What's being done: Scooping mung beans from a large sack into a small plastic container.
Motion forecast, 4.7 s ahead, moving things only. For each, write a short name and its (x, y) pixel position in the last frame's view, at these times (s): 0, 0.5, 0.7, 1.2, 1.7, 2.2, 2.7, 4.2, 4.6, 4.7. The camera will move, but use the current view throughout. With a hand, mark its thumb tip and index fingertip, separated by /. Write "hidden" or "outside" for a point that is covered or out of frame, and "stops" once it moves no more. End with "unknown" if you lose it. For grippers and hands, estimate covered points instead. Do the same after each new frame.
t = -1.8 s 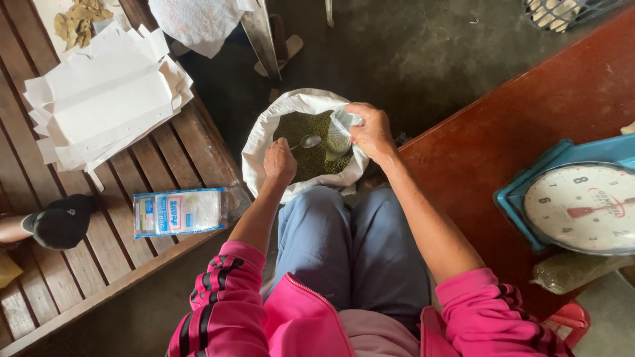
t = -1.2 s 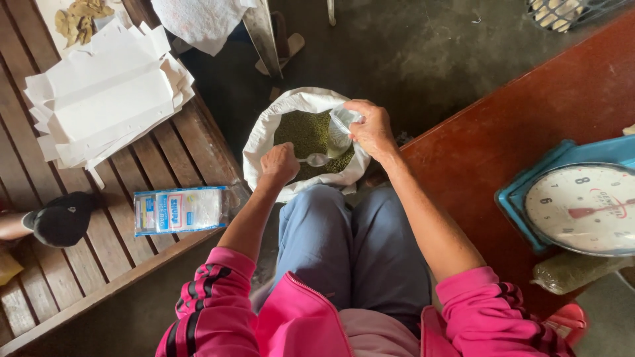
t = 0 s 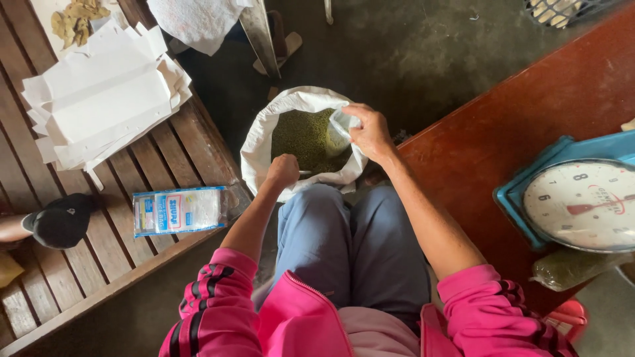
metal spoon: (307, 173) (293, 162) (291, 159) (298, 136) (297, 134) (297, 131) (296, 129) (307, 136) stops
small clear plastic bag of mung beans: (338, 133) (333, 141) (333, 147) (332, 149) (332, 153) (337, 153) (333, 158) (325, 177) stops
left hand: (293, 167)/(294, 173) (269, 159)/(272, 160) (264, 157)/(269, 157) (266, 137)/(272, 133) (314, 132)/(315, 131) (321, 134)/(322, 135) (318, 154)/(306, 160) (310, 171)/(309, 171) stops
right hand: (353, 132)/(340, 108) (346, 137)/(331, 115) (346, 144)/(327, 125) (342, 148)/(327, 127) (339, 147)/(329, 122) (345, 147)/(335, 123) (344, 162)/(330, 140) unknown

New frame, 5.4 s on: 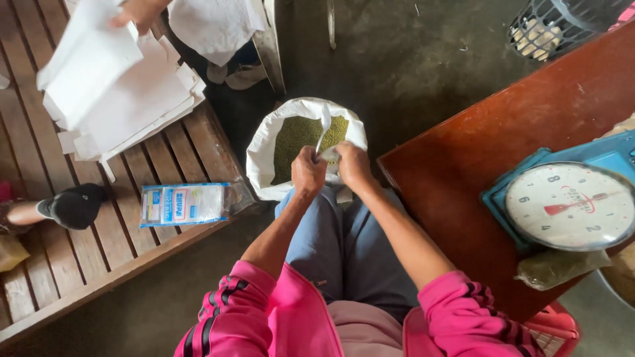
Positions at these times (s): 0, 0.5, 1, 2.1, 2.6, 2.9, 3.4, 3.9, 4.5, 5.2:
metal spoon: (322, 132) (326, 114) (303, 142) (298, 145) (305, 151) (303, 145) (304, 165) (294, 154) (299, 129) (299, 129)
small clear plastic bag of mung beans: (330, 164) (335, 150) (342, 142) (336, 135) (338, 136) (340, 134) (340, 134) (331, 144) stops
left hand: (320, 159)/(318, 157) (327, 138)/(314, 140) (287, 155)/(288, 154) (286, 158)/(287, 158) (287, 154)/(288, 153) (287, 159)/(289, 156) (291, 167)/(293, 168) (268, 154)/(275, 152) (269, 127)/(277, 124) (320, 126)/(323, 125)
right hand: (338, 153)/(333, 151) (347, 142)/(336, 134) (359, 138)/(349, 126) (351, 136)/(341, 120) (354, 132)/(345, 117) (352, 133)/(342, 118) (354, 136)/(341, 120) (345, 139)/(331, 127) (338, 140)/(324, 128) (338, 135)/(330, 122)

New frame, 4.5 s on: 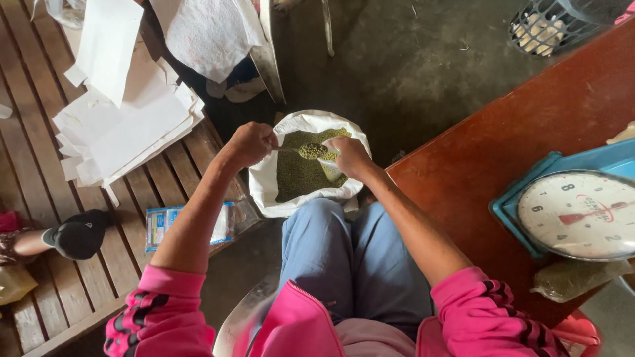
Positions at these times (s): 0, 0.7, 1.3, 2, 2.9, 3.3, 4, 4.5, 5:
metal spoon: (301, 151) (301, 149) (301, 147) (308, 162) (308, 188) (304, 179) (302, 152) (316, 155) (327, 154)
small clear plastic bag of mung beans: (332, 166) (335, 163) (340, 152) (341, 151) (342, 149) (340, 150) (335, 161) stops
left hand: (270, 150)/(278, 146) (322, 145)/(325, 144) (280, 153)/(281, 150) (292, 165)/(292, 164) (296, 184)/(296, 187) (283, 171)/(282, 179) (271, 154)/(278, 148) (290, 148)/(296, 145) (316, 138)/(315, 138)
right hand: (341, 156)/(326, 145) (341, 151)/(331, 138) (357, 147)/(348, 130) (358, 145)/(349, 131) (358, 147)/(349, 128) (353, 150)/(342, 131) (346, 156)/(331, 143) stops

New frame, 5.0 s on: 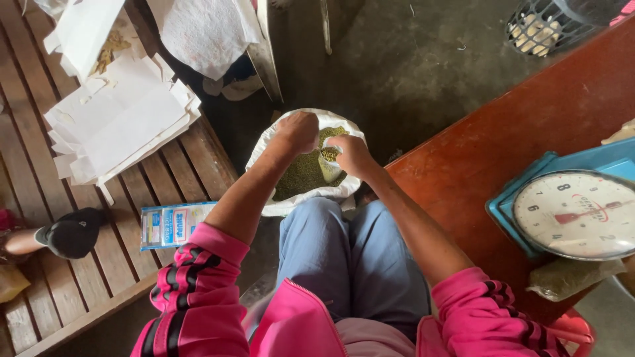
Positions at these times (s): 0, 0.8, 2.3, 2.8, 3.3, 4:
metal spoon: (324, 152) (314, 131) (314, 188) (306, 174) (302, 153) hidden
small clear plastic bag of mung beans: (330, 163) (334, 154) (338, 142) (337, 149) (336, 162) (333, 167)
left hand: (313, 135)/(313, 135) (291, 132)/(288, 131) (304, 187)/(308, 187) (283, 178)/(288, 172) (272, 150)/(281, 146) (323, 141)/(323, 144)
right hand: (339, 153)/(327, 141) (346, 147)/(337, 132) (354, 136)/(346, 120) (351, 147)/(337, 129) (345, 157)/(332, 143) (340, 155)/(335, 143)

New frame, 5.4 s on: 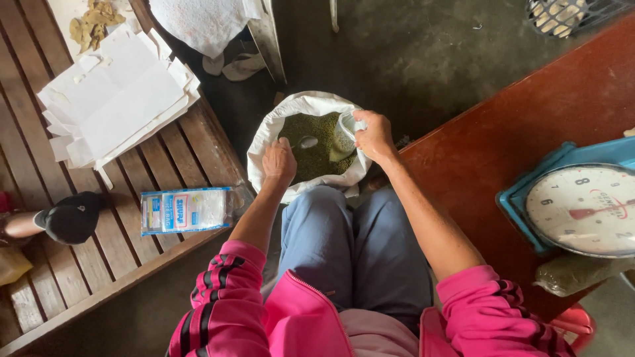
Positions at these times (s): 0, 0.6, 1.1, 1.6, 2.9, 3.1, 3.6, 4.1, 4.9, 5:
metal spoon: (304, 144) (309, 176) (303, 158) (310, 130) (294, 144) (296, 144) (302, 146) (308, 147) (304, 157) (300, 155)
left hand: (285, 153)/(285, 151) (297, 171)/(297, 177) (277, 149)/(280, 153) (281, 123)/(285, 121) (274, 130)/(277, 133) (279, 153)/(280, 151) (297, 160)/(298, 164) (289, 157)/(287, 153) (283, 159)/(282, 161) (277, 155)/(277, 158)
right hand: (360, 131)/(355, 115) (361, 133)/(355, 116) (356, 136)/(345, 117) (347, 139)/(336, 122) (353, 133)/(346, 118) (353, 135)/(346, 119) (360, 137)/(353, 121) (359, 134)/(355, 115) (358, 140)/(351, 118) (357, 140)/(349, 119)

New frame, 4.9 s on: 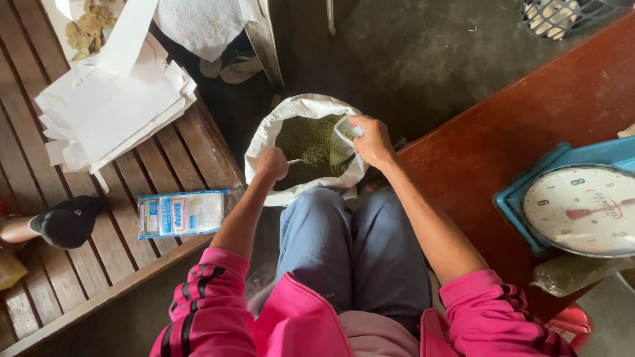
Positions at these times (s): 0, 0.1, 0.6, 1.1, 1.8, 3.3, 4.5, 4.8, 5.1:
metal spoon: (303, 159) (298, 157) (301, 139) (321, 137) hidden (299, 128) (300, 140) (302, 140) (308, 159)
left hand: (281, 161)/(281, 163) (275, 157)/(275, 160) (268, 141)/(275, 139) (296, 124)/(298, 126) (320, 115)/(323, 114) (287, 145)/(285, 139) (285, 153)/(286, 150) (289, 157)/(289, 153) (297, 166)/(300, 162)
right hand: (356, 142)/(349, 120) (355, 142)/(347, 121) (351, 146)/(340, 128) (345, 144)/(333, 127) (351, 140)/(348, 125) (362, 148)/(355, 128) stops

